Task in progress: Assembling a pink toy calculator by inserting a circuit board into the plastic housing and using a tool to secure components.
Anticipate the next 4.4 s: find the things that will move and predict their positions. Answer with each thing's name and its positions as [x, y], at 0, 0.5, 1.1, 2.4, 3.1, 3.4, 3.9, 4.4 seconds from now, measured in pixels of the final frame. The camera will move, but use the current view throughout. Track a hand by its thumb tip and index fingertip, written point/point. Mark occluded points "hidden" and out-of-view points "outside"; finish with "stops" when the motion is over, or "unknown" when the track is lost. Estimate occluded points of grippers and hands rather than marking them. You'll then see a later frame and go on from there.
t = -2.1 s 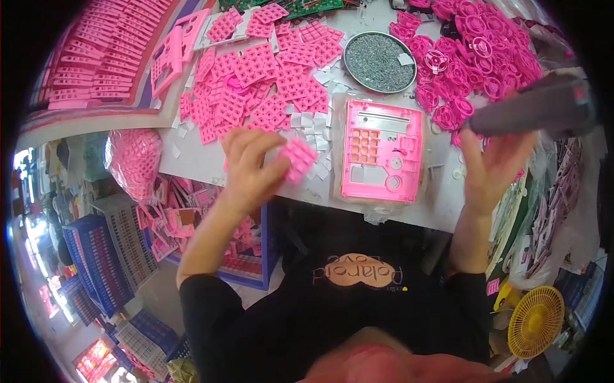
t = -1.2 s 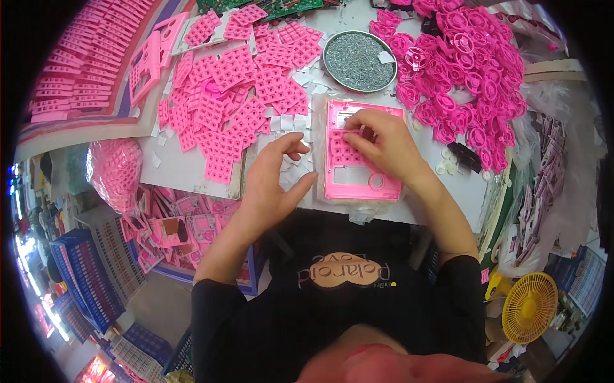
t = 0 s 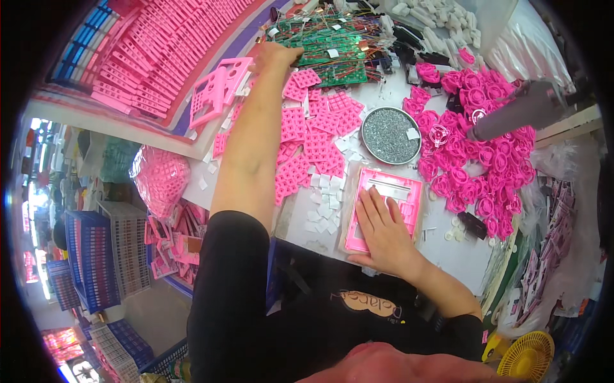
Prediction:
brown-backed circuit board with wires: hidden [272, 47] [343, 144] [324, 189] [339, 207] [330, 193] [333, 197] [341, 199]
left hand: [303, 54]/[280, 56] [264, 40]/[256, 46] [335, 175]/[345, 159] [298, 180]/[306, 165] [321, 200]/[330, 185] [310, 184]/[321, 173] [311, 185]/[322, 173] [322, 187]/[334, 180]

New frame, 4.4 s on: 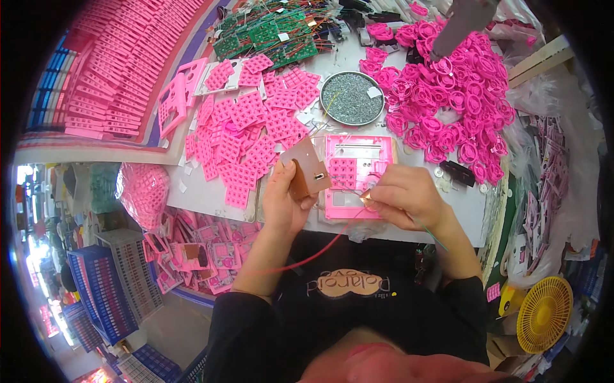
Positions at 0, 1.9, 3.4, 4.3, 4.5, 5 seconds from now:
brown-backed circuit board with wires: [306, 169] [335, 217] [349, 173] stops
left hand: [287, 161]/[299, 152] [319, 209]/[330, 207] [328, 239]/[320, 194] [342, 221]/[341, 188] [345, 223]/[343, 187] [341, 108]/[336, 100]
right hand: [373, 207]/[374, 198] [424, 231]/[420, 237] [358, 171]/[345, 154] [358, 173]/[353, 144] [353, 205]/[349, 178] [348, 208]/[349, 179]

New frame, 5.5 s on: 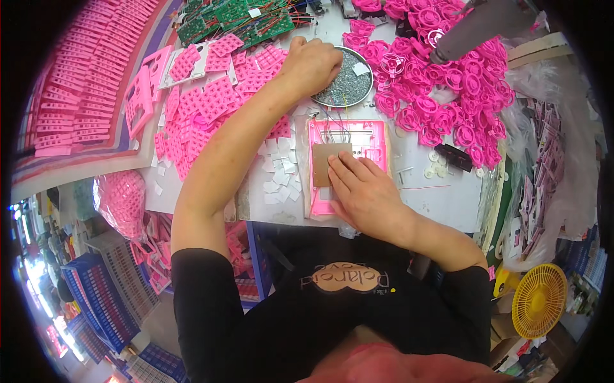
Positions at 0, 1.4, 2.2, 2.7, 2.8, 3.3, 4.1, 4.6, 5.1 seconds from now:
gray electric screwdriver: [485, 26] [442, 162] [425, 143] [486, 115] [490, 125] [497, 160] [500, 171] [477, 137] [421, 175]
left hand: [336, 68]/[333, 65] [333, 184]/[332, 181] [340, 184]/[339, 182] [338, 84]/[335, 78] [341, 75]/[337, 71] [359, 152]/[357, 150] [356, 164]/[357, 159] [332, 75]/[325, 69] [329, 82]/[317, 88]
right hand: [336, 201]/[334, 169] [341, 185]/[343, 151] [340, 152]/[346, 138] [399, 127]/[394, 90] [406, 129]/[404, 93] [421, 159]/[423, 121] [423, 168]/[424, 133] [394, 147]/[392, 115] [335, 187]/[339, 169]

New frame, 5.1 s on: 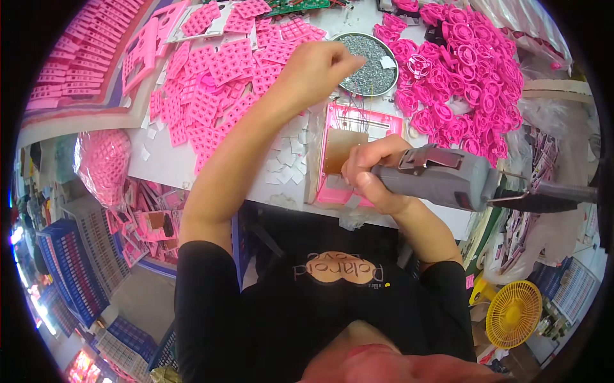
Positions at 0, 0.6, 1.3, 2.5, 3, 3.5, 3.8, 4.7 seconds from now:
gray electric screwdriver: [432, 178] [466, 190] [475, 164] [493, 57] stops
left hand: [356, 68]/[341, 71] [339, 181]/[338, 176] [337, 172]/[330, 164] [336, 176]/[334, 178] [335, 184]/[334, 180] [325, 182]/[328, 180] [328, 184]/[326, 180] [329, 186]/[329, 182]
right hand: [351, 177]/[360, 159] [372, 194]/[377, 162] [366, 159]/[376, 132] [345, 181]/[342, 160] [346, 178]/[343, 168] stops

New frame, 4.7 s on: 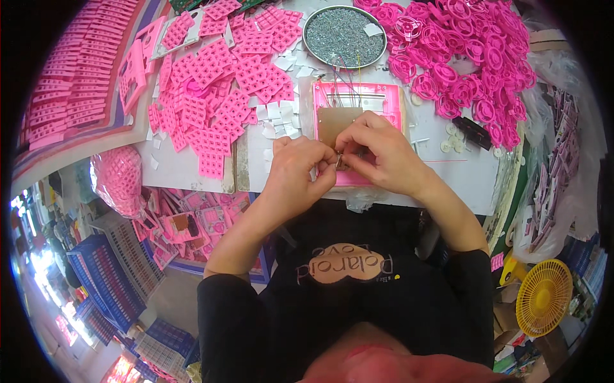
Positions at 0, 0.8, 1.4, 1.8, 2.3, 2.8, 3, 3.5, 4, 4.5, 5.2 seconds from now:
left hand: [330, 169]/[329, 164] [331, 158]/[334, 148] [334, 161]/[335, 155] [309, 172]/[298, 144] [305, 171]/[314, 152] [346, 170]/[348, 163] [357, 173]/[362, 160] [359, 189]/[366, 182] [354, 194]/[378, 183] [357, 200]/[384, 184] [340, 101]/[335, 85]
right hand: [349, 157]/[343, 147] [345, 178]/[342, 169] [350, 178]/[343, 166] [349, 182]/[341, 165] [347, 192]/[335, 168] [359, 177]/[355, 160] [383, 175]/[383, 164] [392, 189]/[393, 179] [401, 189]/[394, 181] [404, 137]/[397, 126] [357, 97]/[365, 95]

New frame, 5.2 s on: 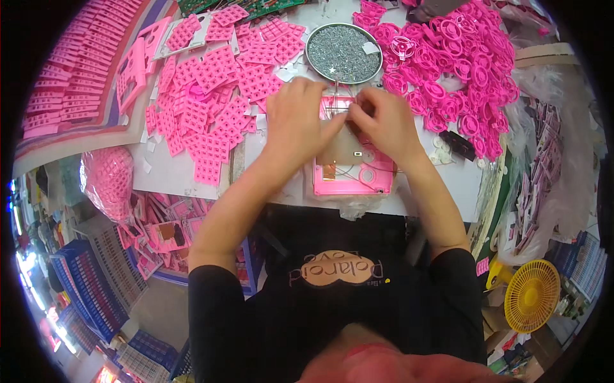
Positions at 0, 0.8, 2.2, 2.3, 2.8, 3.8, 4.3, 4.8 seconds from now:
left hand: [336, 114]/[332, 99] [346, 106]/[342, 100] [352, 119]/[349, 115] [353, 119]/[350, 115] [354, 119]/[350, 115] [351, 101]/[349, 96] [327, 96]/[315, 91] [331, 117]/[328, 112]
right hand: [352, 111]/[359, 110] [366, 131]/[368, 128] [366, 131]/[371, 126] [367, 131]/[372, 125] [371, 148]/[367, 135] [382, 149]/[372, 135] [375, 124]/[367, 113] [348, 123]/[347, 105]

